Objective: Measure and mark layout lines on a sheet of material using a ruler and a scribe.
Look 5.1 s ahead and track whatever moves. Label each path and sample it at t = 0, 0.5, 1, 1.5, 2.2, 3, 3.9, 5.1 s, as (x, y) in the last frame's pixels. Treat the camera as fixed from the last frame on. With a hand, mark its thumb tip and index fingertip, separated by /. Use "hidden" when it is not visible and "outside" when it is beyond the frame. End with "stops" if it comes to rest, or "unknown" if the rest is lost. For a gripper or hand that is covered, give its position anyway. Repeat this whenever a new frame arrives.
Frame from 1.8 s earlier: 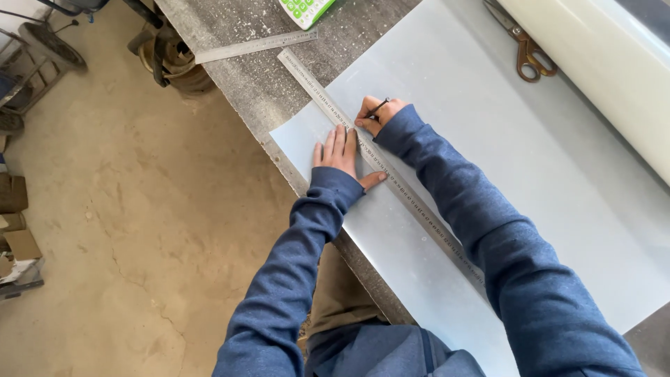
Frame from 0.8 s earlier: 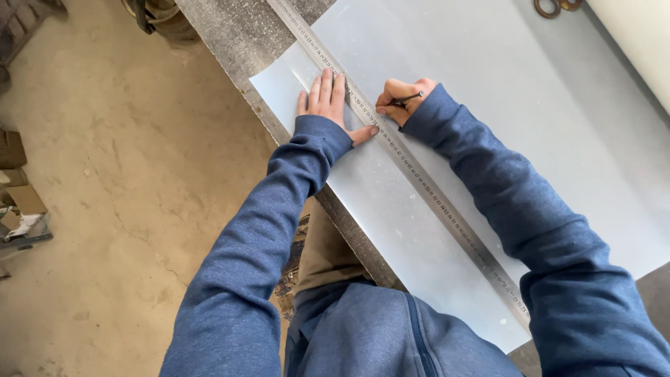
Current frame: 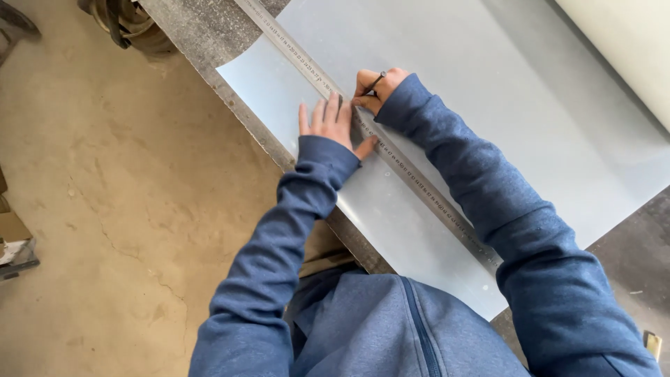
long steel ruler: (393, 157) (403, 167) (414, 180) (422, 185) (412, 168) stops
dark metal scribe nail: (373, 84) (374, 95) (426, 144) (428, 145) (423, 161) (488, 208) (524, 245) (585, 301)
left hand: (377, 139)/(346, 102) (392, 156)/(351, 106) (389, 155)/(353, 106) (404, 168)/(371, 134) (444, 243)/(437, 203) (442, 247)/(438, 200) (489, 305)/(500, 272) (489, 305)/(501, 271)
right hand: (355, 99)/(360, 95) (355, 100)/(362, 100) (403, 146)/(403, 146) (409, 152)/(410, 150) (407, 156)/(418, 155) (464, 207)/(471, 210) (493, 228)/(504, 238) (537, 287)/(541, 288)

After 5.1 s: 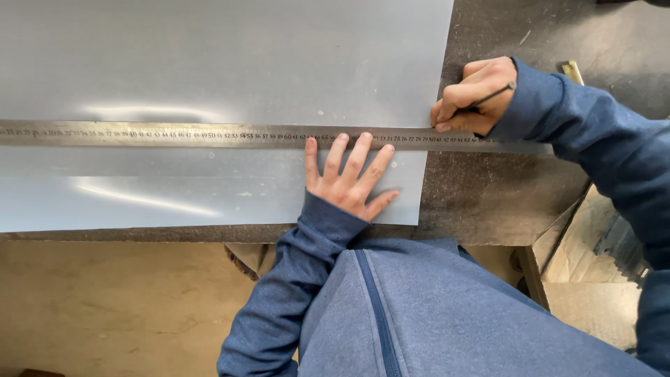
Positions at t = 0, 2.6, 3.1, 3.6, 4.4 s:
long steel ruler: (213, 135) (159, 120) (241, 134) (261, 145) (309, 137)
dark metal scribe nail: (485, 99) hidden hidden (440, 180) (432, 185)
left hand: (402, 191)/(390, 147) outside outside outside outside

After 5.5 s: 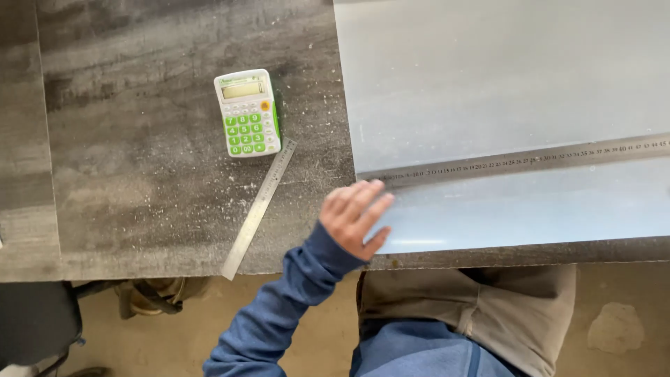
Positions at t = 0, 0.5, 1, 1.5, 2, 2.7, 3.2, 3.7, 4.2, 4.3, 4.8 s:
long steel ruler: (544, 158) (588, 142) (520, 159) (627, 143) (626, 146) (612, 149) (605, 146) (605, 146) (502, 163) stops
dark metal scribe nail: hidden (533, 186) (536, 181) (538, 178) stops
left hand: (391, 229)/(394, 196) (417, 248)/(432, 206) (416, 249)/(433, 206) (421, 242)/(434, 205) (422, 241)/(436, 203) (422, 241)/(435, 204) (420, 241)/(433, 205) stops
right hand: (580, 189)/(598, 155) (507, 179)/(534, 152) (508, 179)/(540, 147) (510, 180)/(544, 146) (508, 173)/(547, 144) (510, 172)/(548, 145) (509, 171)/(547, 145) (508, 172)/(543, 146) (510, 171)/(541, 148) stops

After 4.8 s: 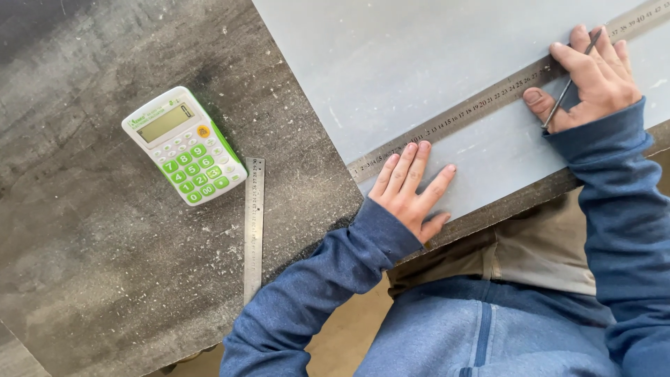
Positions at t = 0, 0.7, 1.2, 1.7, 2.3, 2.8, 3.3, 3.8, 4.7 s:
long steel ruler: (523, 81) (524, 81) (526, 80) (524, 82) (524, 82) (527, 80) outside outside outside
dark metal scribe nail: (569, 82) (570, 82) (571, 83) (571, 82) (571, 83) (572, 82) (573, 80) outside outside
left hand: (447, 213)/(452, 167) (447, 214)/(453, 168) (448, 215)/(453, 167) (449, 213)/(453, 167) (449, 214)/(453, 167) (449, 215)/(454, 167) (453, 211)/(455, 164) (456, 210)/(460, 159) (475, 201)/(467, 160)
right hand: (527, 90)/(557, 49) (528, 91)/(558, 49) (529, 91)/(557, 48) (528, 90)/(559, 49) (529, 89)/(559, 49) (532, 88)/(560, 48) (544, 79)/(568, 36) outside outside

